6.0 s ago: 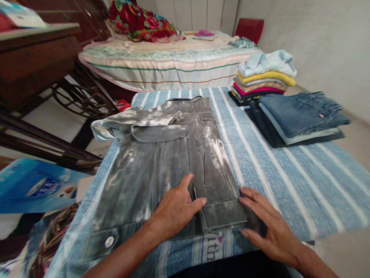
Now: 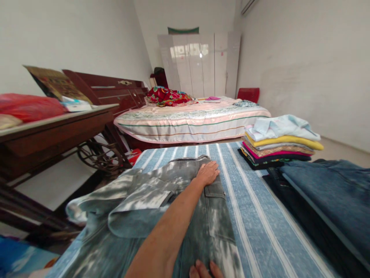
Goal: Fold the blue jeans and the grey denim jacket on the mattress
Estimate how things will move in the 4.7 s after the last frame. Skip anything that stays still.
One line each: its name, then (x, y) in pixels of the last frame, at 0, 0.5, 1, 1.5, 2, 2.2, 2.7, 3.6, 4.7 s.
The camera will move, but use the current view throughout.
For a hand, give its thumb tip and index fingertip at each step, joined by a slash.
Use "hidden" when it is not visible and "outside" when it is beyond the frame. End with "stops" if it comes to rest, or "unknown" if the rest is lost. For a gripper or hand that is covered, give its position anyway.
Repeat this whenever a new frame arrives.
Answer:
grey denim jacket: (162, 232) (160, 233) (159, 244) (156, 254) (153, 263) (149, 277) outside outside (152, 275)
left hand: (219, 170)/(219, 167) (223, 175)/(216, 169) (219, 181)/(210, 175) (223, 196)/(214, 183) (232, 214)/(219, 193) (231, 220)/(220, 200) unknown

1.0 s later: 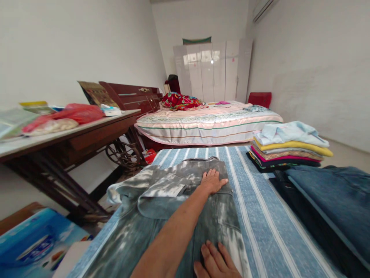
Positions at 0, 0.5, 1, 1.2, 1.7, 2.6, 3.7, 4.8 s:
grey denim jacket: (176, 224) (175, 230) (173, 236) (171, 245) (172, 269) (169, 272) (172, 245) (173, 235)
left hand: (227, 179)/(219, 173) (230, 191)/(223, 181) (238, 207)/(227, 189) (237, 211)/(228, 195) outside outside (157, 193)/(150, 194) (137, 179)/(145, 179)
right hand: (195, 270)/(197, 265) outside/(196, 266) outside/(194, 265) outside/(195, 268) outside/(202, 269) (218, 260)/(228, 223) (183, 241)/(192, 213) (191, 203)/(192, 197)

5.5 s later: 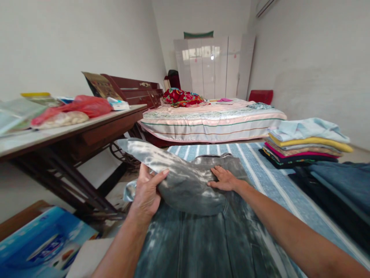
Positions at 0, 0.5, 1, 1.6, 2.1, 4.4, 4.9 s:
grey denim jacket: (202, 220) (201, 224) (202, 226) (198, 225) (197, 221) (197, 229) (201, 228)
left hand: (170, 170)/(157, 154) (157, 181)/(136, 175) (155, 200)/(130, 191) (207, 228)/(213, 216) (221, 223)/(221, 218) outside unknown
right hand: (209, 183)/(212, 169) (210, 191)/(211, 172) (211, 198)/(212, 172) unknown

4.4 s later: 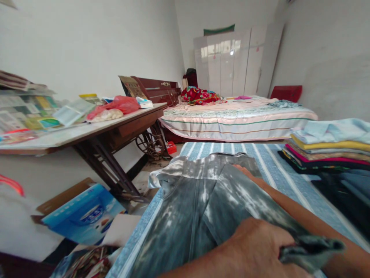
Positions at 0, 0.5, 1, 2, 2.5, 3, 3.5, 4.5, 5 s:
grey denim jacket: (208, 216) (211, 217) (212, 219) (214, 228) (214, 245) (211, 256) (212, 253) (210, 257) (216, 253)
right hand: (229, 170)/(229, 166) (230, 164)/(230, 163) (230, 167)/(230, 164) (220, 183)/(224, 170) (227, 214)/(229, 193) (232, 251)/(231, 217) (231, 254)/(230, 220) outside/(237, 262) outside

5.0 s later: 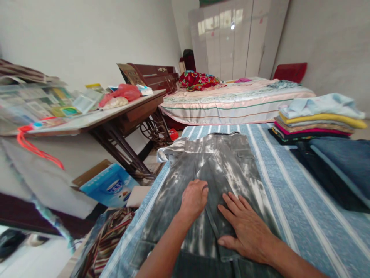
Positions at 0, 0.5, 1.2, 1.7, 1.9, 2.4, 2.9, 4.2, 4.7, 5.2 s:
grey denim jacket: (207, 193) (208, 191) (210, 190) (208, 190) (208, 190) (208, 190) (209, 190) (208, 181) stops
left hand: (206, 189)/(208, 188) (208, 178)/(209, 182) (202, 170)/(202, 173) unknown

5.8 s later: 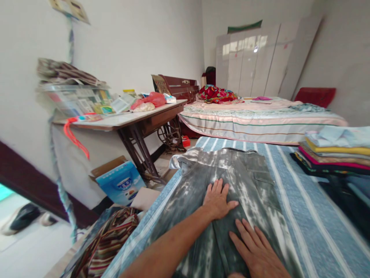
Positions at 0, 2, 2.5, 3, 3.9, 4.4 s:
grey denim jacket: (220, 210) (210, 193) (238, 205) (243, 211) (244, 217) (242, 215)
right hand: (234, 273)/(229, 236) (169, 148)/(171, 147) (251, 148)/(253, 150) (257, 140)/(260, 138) (266, 149)/(266, 147) (265, 151)/(262, 151)

